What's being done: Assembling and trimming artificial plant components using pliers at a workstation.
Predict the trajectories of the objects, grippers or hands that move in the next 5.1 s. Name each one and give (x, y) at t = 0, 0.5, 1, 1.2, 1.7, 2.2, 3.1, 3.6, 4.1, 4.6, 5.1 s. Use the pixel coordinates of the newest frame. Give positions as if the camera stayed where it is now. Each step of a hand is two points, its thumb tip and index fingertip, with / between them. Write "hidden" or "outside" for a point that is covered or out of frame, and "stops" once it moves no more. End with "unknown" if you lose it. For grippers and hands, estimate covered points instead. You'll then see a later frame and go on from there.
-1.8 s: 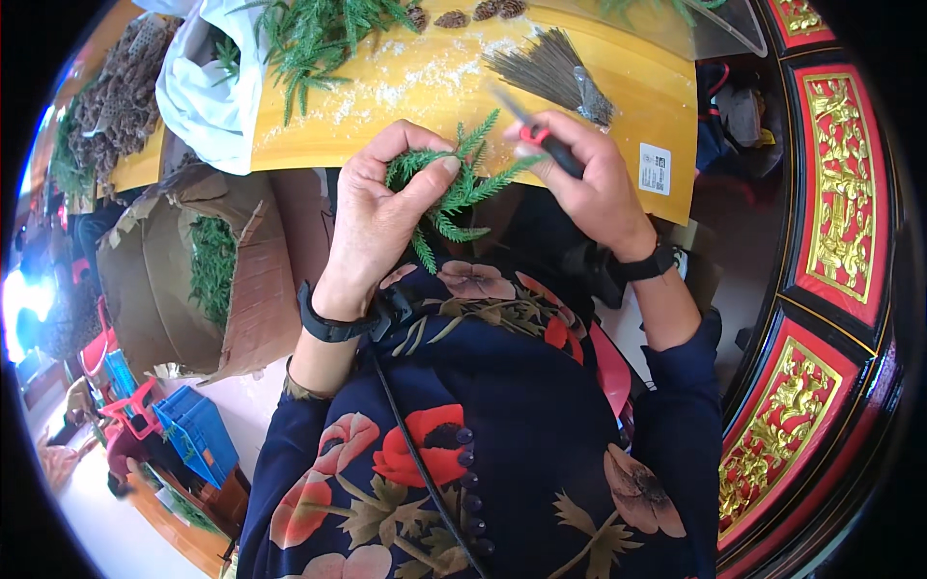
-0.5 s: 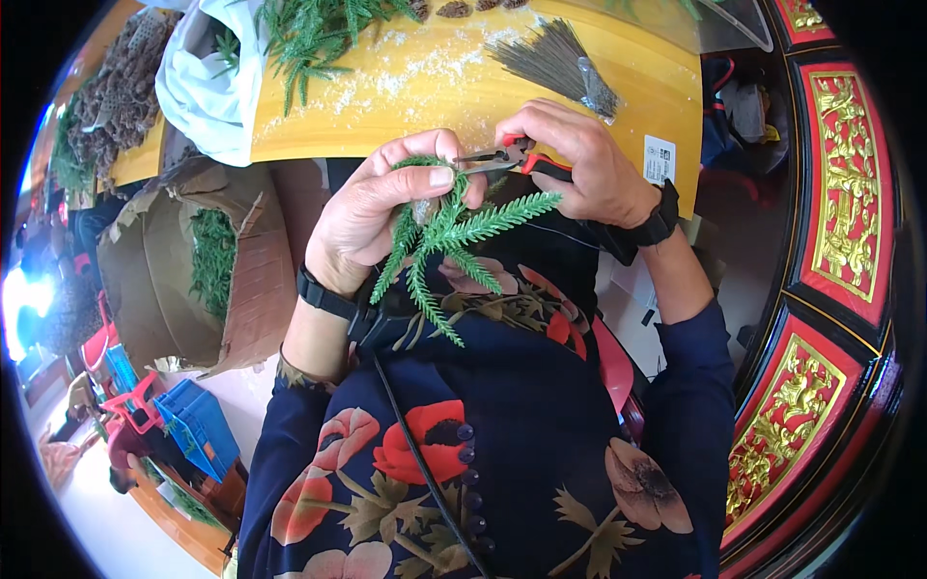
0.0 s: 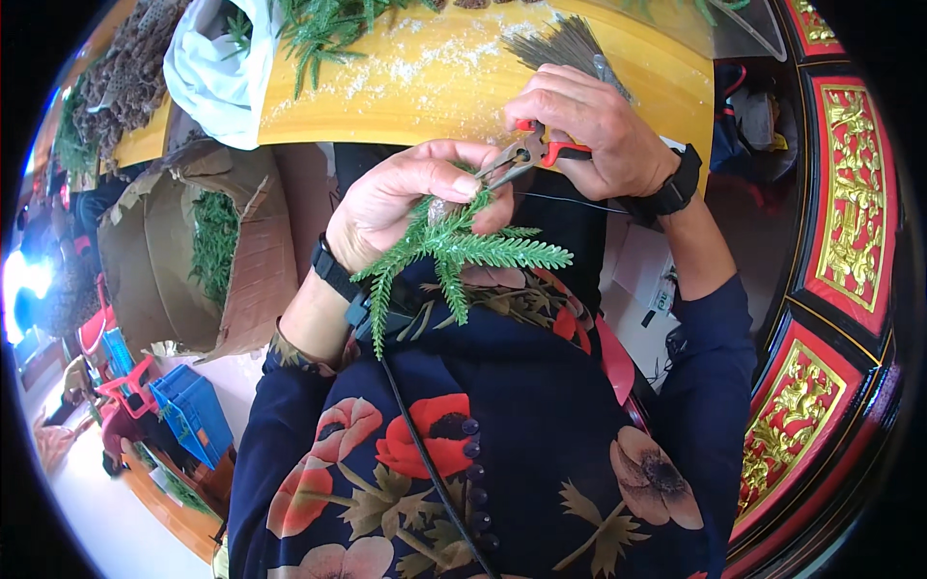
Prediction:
red and black needle-nose pliers: (536, 149) (543, 164) (542, 159) (537, 143) (539, 137) (540, 139) (529, 146) (540, 126) (521, 144) (519, 150) (512, 142)
green sprig with attached pine cone: (446, 239) (455, 249) (458, 230) (463, 203) (473, 167) (456, 189) (434, 213) (447, 170) (453, 173) (458, 166) (453, 164)
left hand: (473, 179)/(489, 199) (482, 195)/(527, 207) (495, 177)/(512, 196) (488, 153)/(498, 149) (476, 131)/(470, 133) (458, 129)/(464, 124) (458, 156)/(473, 153) (455, 127)/(457, 122) (462, 132)/(466, 124) (456, 127)/(462, 117) (451, 121)/(457, 117)
right hand: (537, 150)/(519, 119) (546, 158)/(524, 138) (548, 162)/(524, 140) (550, 159)/(528, 134) (559, 165)/(544, 144) (562, 163)/(547, 131) (537, 147)/(524, 117) (536, 157)/(547, 144) (523, 168)/(541, 159) (516, 176)/(537, 171) (509, 167)/(531, 162)

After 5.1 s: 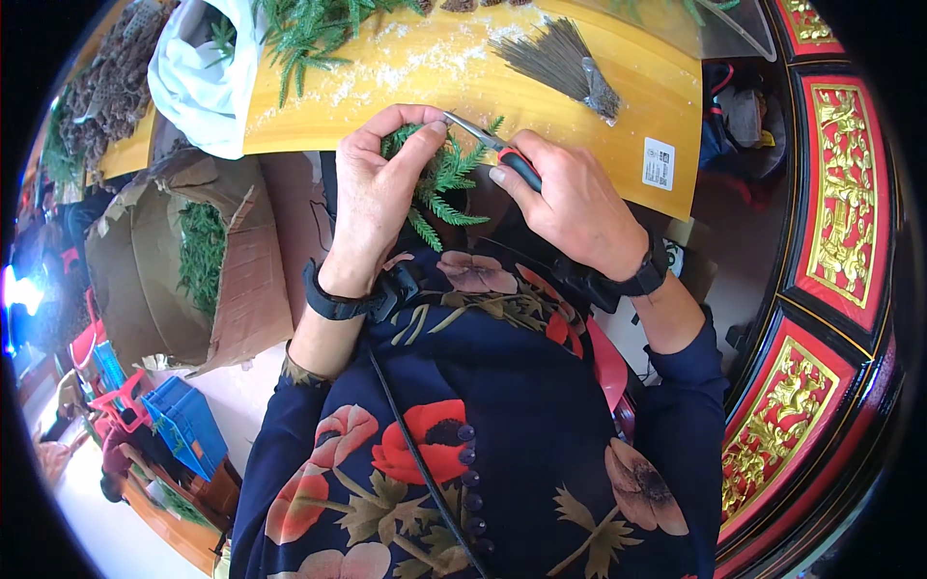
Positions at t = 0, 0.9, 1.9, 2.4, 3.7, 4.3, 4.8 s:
red and black needle-nose pliers: (501, 148) (441, 97) (488, 116) (487, 123) (475, 127) (498, 126) (487, 138)
green sprig with attached pine cone: (442, 172) (417, 155) (432, 148) (447, 152) (424, 120) (446, 155) (453, 166)
left hand: (439, 128)/(446, 124) (397, 121)/(408, 106) (415, 124)/(402, 80) (427, 127)/(407, 81) (431, 136)/(406, 69) (442, 135)/(395, 86) (446, 144)/(445, 132)
right hand: (498, 173)/(520, 167) (491, 79)/(492, 68) (511, 148)/(491, 122) (513, 159)/(511, 143) (492, 167)/(495, 150) (506, 156)/(512, 120) (501, 161)/(509, 125)

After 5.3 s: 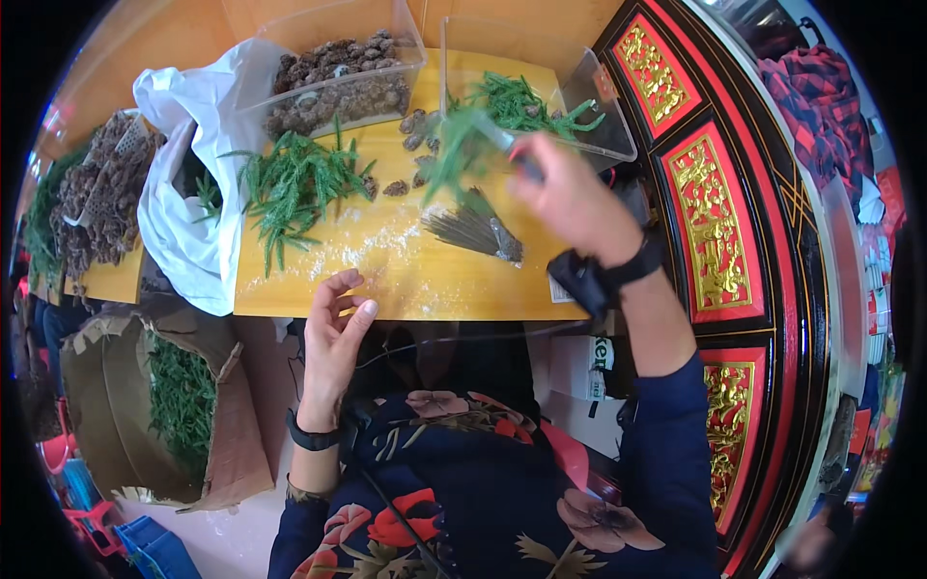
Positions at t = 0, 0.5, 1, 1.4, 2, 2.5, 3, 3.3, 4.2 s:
red and black needle-nose pliers: (511, 146) (567, 72) (555, 246) (546, 233) (552, 243) stops
small brown pine cone: (395, 188) (395, 188) (395, 188) (395, 188) (395, 188) (397, 216) (399, 247) (389, 282) (395, 285)
left hand: (375, 307)/(357, 275) (389, 327)/(374, 296) (408, 324)/(396, 297) (405, 319)/(393, 294) (376, 240)/(361, 216) (411, 195)/(409, 186) (405, 261)/(402, 235) (392, 288)/(391, 264) (398, 295)/(385, 255)
right hand: (508, 178)/(517, 155) (545, 81)/(553, 88) (546, 261)/(560, 247) (539, 244)/(552, 224) (485, 242)/(490, 240) (491, 241)/(492, 239) (490, 235)/(490, 236) (482, 226)/(484, 227) (442, 300)/(443, 296)

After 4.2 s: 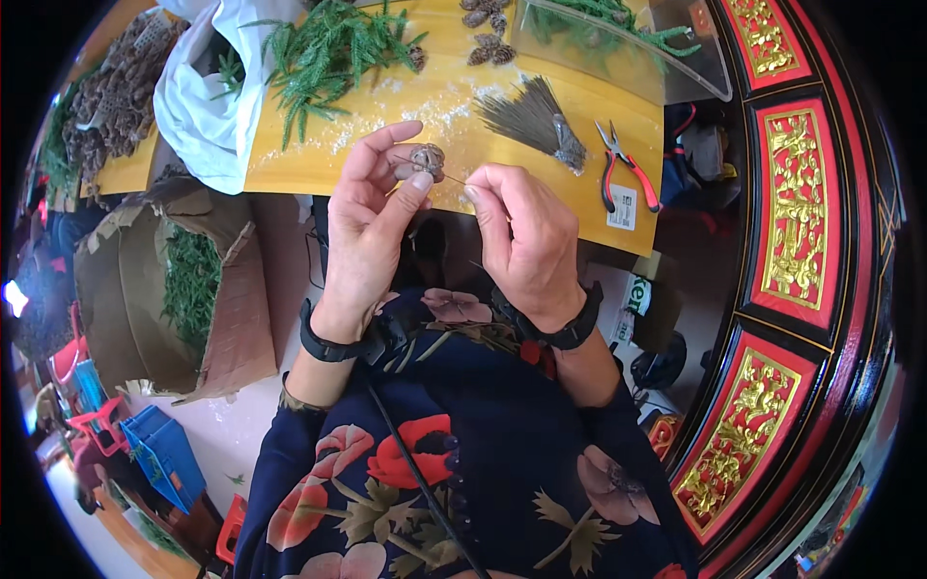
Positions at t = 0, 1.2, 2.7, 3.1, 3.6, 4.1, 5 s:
small brown pine cone: (424, 162) (464, 189) (469, 225) (454, 206) (453, 210) (472, 219) (436, 203)
thin piece of floral wire: (450, 178) (468, 185) (434, 189) (471, 179) (478, 177) (472, 176) (455, 170)
left hand: (426, 176)/(418, 127) (444, 192)/(452, 155) (439, 206)/(459, 199) (440, 193)/(441, 164) (440, 197)/(443, 184) (459, 220)/(465, 194) (428, 196)/(433, 165)
right hand: (480, 189)/(483, 185) (484, 194)/(488, 186) (498, 200)/(501, 191) (488, 200)/(489, 180) (492, 180)/(492, 149) (476, 187)/(469, 187) (472, 200)/(469, 186)

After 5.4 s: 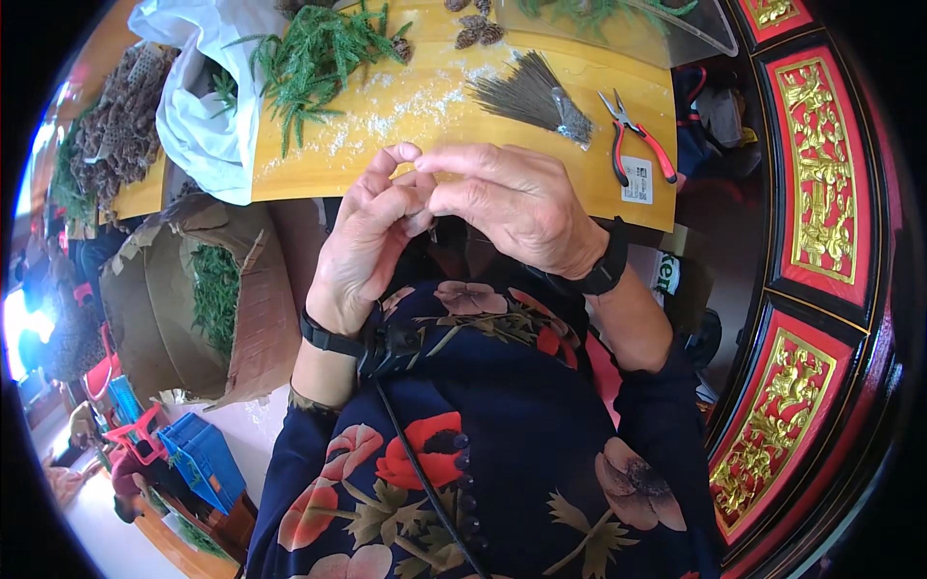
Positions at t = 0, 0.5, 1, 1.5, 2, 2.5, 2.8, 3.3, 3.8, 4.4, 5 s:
small brown pine cone: (420, 194) (423, 195) (428, 190) (428, 183) (446, 200) (443, 169) (450, 173) (534, 182) (547, 201) (521, 216) (500, 186)
thin piece of floral wire: (446, 167) (452, 179) (458, 190) (468, 180) (469, 199) (463, 145) (469, 151) (549, 161) (568, 178) (541, 190) (521, 156)
green artificial pine sprig: hidden hidden hidden hidden hidden hidden hidden hidden (376, 9) (426, 78) (446, 118)
left hand: (418, 185)/(417, 152) (411, 185)/(414, 147) (437, 197)/(427, 147) (445, 189)/(417, 130) (455, 203)/(447, 149) (455, 176)/(426, 124) (460, 183)/(429, 131) (377, 84)/(366, 71) (366, 9)/(361, 2) (391, 88)/(373, 59) (402, 135)/(385, 99)
right hand: (442, 205)/(438, 194) (452, 193)/(444, 178) (463, 190)/(461, 180) (505, 162)/(489, 146) (490, 194)/(478, 182) (478, 163)/(475, 165) (479, 166)/(473, 162) (551, 174)/(542, 171) (571, 196)/(561, 190) (547, 208)/(536, 209) (531, 168)/(520, 164)

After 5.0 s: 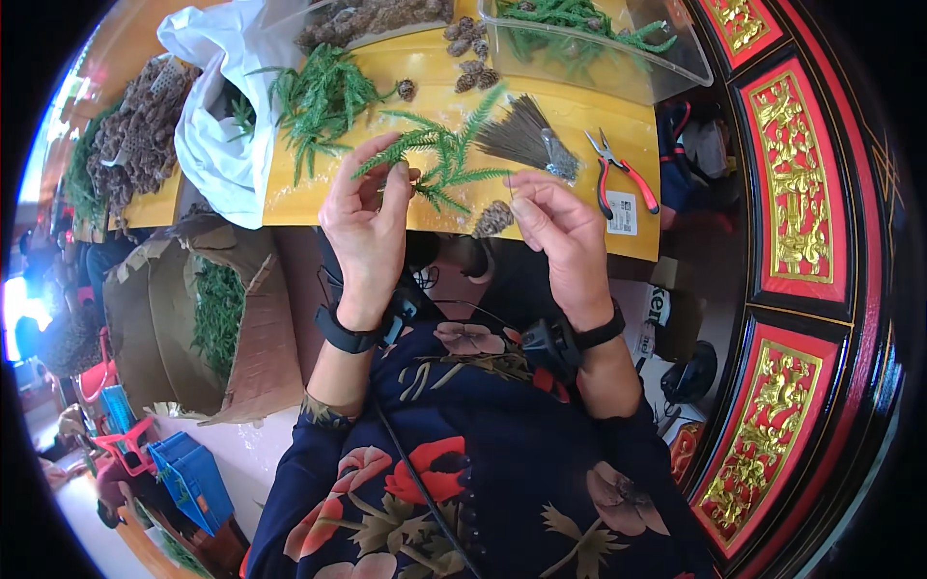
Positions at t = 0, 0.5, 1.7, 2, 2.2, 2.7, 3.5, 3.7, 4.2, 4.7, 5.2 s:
small brown pine cone: (492, 219) (445, 205) (475, 221) (480, 211) (479, 212) (496, 214) (448, 214) (447, 209) (453, 225) (455, 230) (457, 218)
green artificial pine sprig: (446, 156) (434, 162) (458, 164) (460, 158) (464, 161) (429, 171) (461, 180) (462, 177) (456, 177) (458, 181) (464, 187)
left hand: (407, 170)/(393, 137) (404, 171)/(396, 155) (398, 155)/(405, 143) (405, 169)/(413, 148) (433, 169)/(431, 143) (399, 175)/(404, 153) (435, 186)/(439, 175) (435, 183)/(441, 173) (421, 177)/(428, 169) (423, 180)/(432, 170) (438, 188)/(450, 181)
right hand: (521, 202)/(511, 198) (466, 194)/(467, 187) (495, 200)/(479, 200) (504, 197)/(486, 190) (505, 198)/(485, 189) (514, 199)/(500, 202) (460, 199)/(470, 201) (463, 206)/(476, 201) stops

